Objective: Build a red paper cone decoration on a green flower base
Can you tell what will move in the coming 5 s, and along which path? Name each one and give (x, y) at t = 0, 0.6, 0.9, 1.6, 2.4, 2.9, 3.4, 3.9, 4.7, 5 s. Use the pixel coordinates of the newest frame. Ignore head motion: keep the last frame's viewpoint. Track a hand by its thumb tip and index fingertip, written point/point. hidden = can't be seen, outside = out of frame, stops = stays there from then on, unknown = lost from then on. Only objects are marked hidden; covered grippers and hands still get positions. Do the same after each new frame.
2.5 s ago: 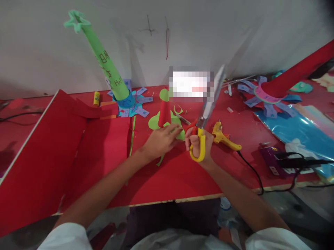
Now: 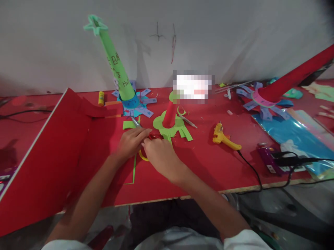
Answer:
green paper strip: (168, 140) (168, 140) (168, 140) (168, 140) (169, 143) (169, 143) (172, 144) (171, 150) (168, 145) (170, 147)
green paper strip: (186, 133) hidden hidden (182, 132) (195, 134) stops
left hand: (146, 137)/(152, 132) (157, 141)/(150, 146) (171, 120)/(167, 109) (161, 122)/(166, 120) (163, 135)/(165, 137) (162, 135)/(166, 134) (165, 138)/(170, 140) (167, 146)/(172, 146) (164, 139)/(169, 136) (164, 139)/(167, 139)

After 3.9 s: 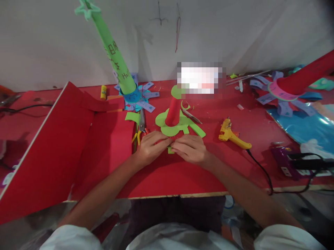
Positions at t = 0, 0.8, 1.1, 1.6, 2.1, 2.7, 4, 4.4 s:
green paper strip: (171, 147) (168, 141) (170, 144) (150, 127) (149, 119) stops
green paper strip: hidden hidden hidden (181, 133) (169, 146) (169, 150) (172, 150) (174, 148)
left hand: (167, 143)/(172, 142) (164, 135)/(170, 133) (164, 136)/(167, 135) (143, 118)/(147, 114) (171, 135)/(172, 137) (170, 136)/(173, 138) (172, 139)/(173, 140) (173, 141)/(171, 146)
right hand: (173, 150)/(168, 150) (175, 133)/(173, 137) (175, 134)/(173, 137) (189, 121)/(189, 125) (173, 134)/(174, 137) (179, 141)/(178, 144) (177, 141)/(175, 142) (179, 140)/(176, 141)

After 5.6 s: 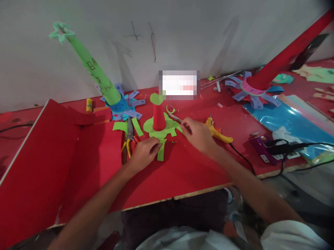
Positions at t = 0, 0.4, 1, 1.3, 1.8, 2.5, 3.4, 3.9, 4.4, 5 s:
long translucent glue stick: (214, 83) (214, 83) (214, 81) (217, 81) (213, 81) (208, 105) (185, 133) (197, 131) (220, 129) (166, 138)
left hand: (159, 144)/(157, 149) (160, 143)/(156, 149) (160, 143)/(157, 148) (160, 143)/(157, 148) (160, 143)/(158, 148) (155, 138)/(158, 133) unknown
right hand: (182, 127)/(181, 127) (205, 100)/(202, 97) (203, 95)/(204, 92) (206, 96)/(205, 95) (203, 97)/(200, 102) (192, 111)/(186, 111) (159, 169)/(160, 168) unknown

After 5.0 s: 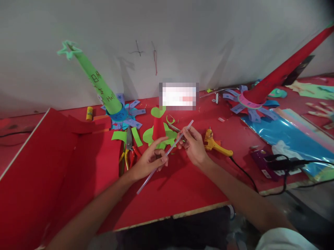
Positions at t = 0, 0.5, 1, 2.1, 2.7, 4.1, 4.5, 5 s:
yellow hot glue gun: (213, 143) (213, 143) (207, 143) (177, 141) (179, 139) (178, 141) stops
long translucent glue stick: (167, 154) (151, 163) (148, 168) (145, 181) (144, 182) (143, 182) (143, 183) (141, 185)
left hand: (167, 158)/(168, 139) (166, 148)/(166, 148) (162, 145)/(167, 143) (168, 155)/(165, 161) stops
right hand: (182, 129)/(183, 134) (201, 142)/(204, 144) (207, 148)/(208, 142) (177, 145)/(179, 141) (178, 145)/(186, 143) (178, 147)/(180, 141) (176, 148)/(180, 142) (175, 149)/(181, 146)

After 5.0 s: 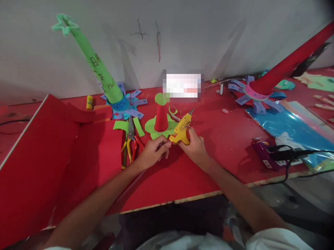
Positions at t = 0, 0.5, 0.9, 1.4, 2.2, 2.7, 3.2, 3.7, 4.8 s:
yellow hot glue gun: (181, 130) (179, 131) (179, 131) (179, 131) (191, 123) (197, 123) (194, 126) (178, 121) (175, 124)
long translucent glue stick: (143, 172) (143, 175) (143, 174) (143, 174) (188, 177) (223, 174) (241, 173) (224, 158) (221, 147)
small red cone on green flower base: (161, 118) (161, 118) (161, 118) (161, 118) (161, 118) (161, 118) (162, 118) (156, 110) (158, 110)
left hand: (171, 143)/(168, 149) (170, 145)/(173, 136) (168, 146)/(173, 138) (169, 145)/(173, 139) (163, 139)/(165, 136) (165, 143)/(164, 134) (165, 124)/(161, 112) (158, 119)/(154, 112) (150, 125)/(151, 127)
right hand: (177, 139)/(183, 136) (176, 140)/(179, 135) (177, 141)/(179, 136) (176, 142)/(179, 138) (189, 133)/(189, 125) (189, 127)/(193, 125) (188, 132)/(186, 128) (175, 126)/(174, 125) (171, 129)/(172, 125)

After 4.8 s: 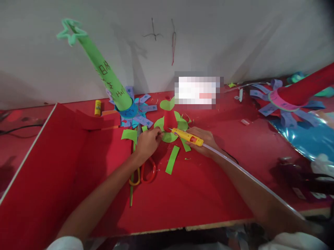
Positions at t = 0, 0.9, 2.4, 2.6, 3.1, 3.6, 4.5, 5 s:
yellow hot glue gun: (188, 138) (186, 138) (187, 137) (187, 138) (185, 138) (187, 137) (188, 139) (192, 146)
long translucent glue stick: (246, 174) (251, 176) (259, 171) (259, 171) (258, 177) (261, 175) (257, 180) (245, 198)
green paper strip: (172, 160) (172, 160) (172, 160) (172, 160) (172, 160) (172, 160) (172, 151) (183, 159)
left hand: (160, 135)/(161, 136) (172, 147)/(172, 146) (161, 135)/(162, 132) (161, 135)/(162, 132) (161, 135)/(162, 132) (161, 135)/(160, 134) (172, 147)/(173, 148) (177, 165)/(182, 164)
right hand: (185, 143)/(185, 137) (183, 144)/(186, 139) (184, 141)/(193, 142) (184, 141)/(193, 142) (182, 142)/(191, 142) (184, 142)/(192, 141) (188, 142)/(190, 139) (195, 147)/(191, 142)

